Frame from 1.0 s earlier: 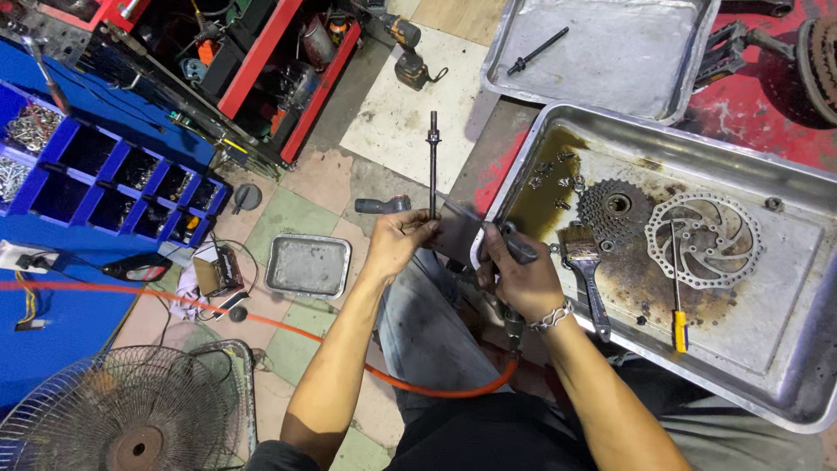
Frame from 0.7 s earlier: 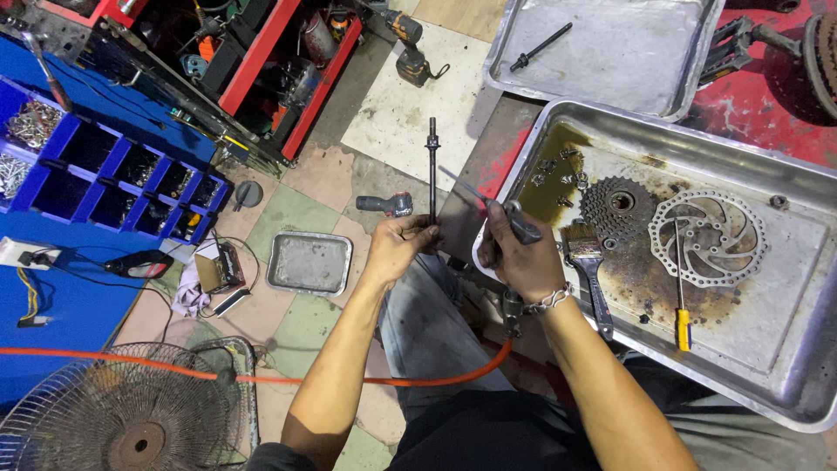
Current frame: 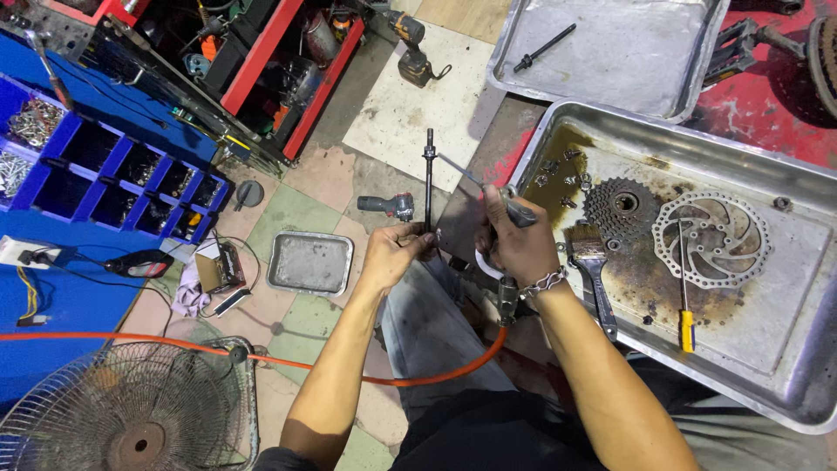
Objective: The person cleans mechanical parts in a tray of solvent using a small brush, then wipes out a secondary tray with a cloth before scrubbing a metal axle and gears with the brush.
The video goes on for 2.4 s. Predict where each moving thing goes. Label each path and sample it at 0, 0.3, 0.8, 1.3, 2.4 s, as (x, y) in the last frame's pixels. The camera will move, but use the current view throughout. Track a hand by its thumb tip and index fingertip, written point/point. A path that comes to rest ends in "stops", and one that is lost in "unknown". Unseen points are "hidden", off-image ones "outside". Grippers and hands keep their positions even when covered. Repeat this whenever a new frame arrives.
black metal axle with cone nut: (429, 184) (426, 187) (430, 190) (444, 200) (441, 182)
air blow gun with orange hose: (513, 212) (517, 221) (512, 222) (519, 217) (482, 270)
left hand: (430, 237)/(434, 231) (427, 239)/(424, 232) (428, 241)/(419, 235) (430, 249)/(418, 240) (428, 231)/(418, 222)
right hand: (488, 193)/(487, 228) (493, 200)/(490, 233) (485, 201)/(483, 234) (496, 194)/(491, 229) (456, 261)/(457, 286)

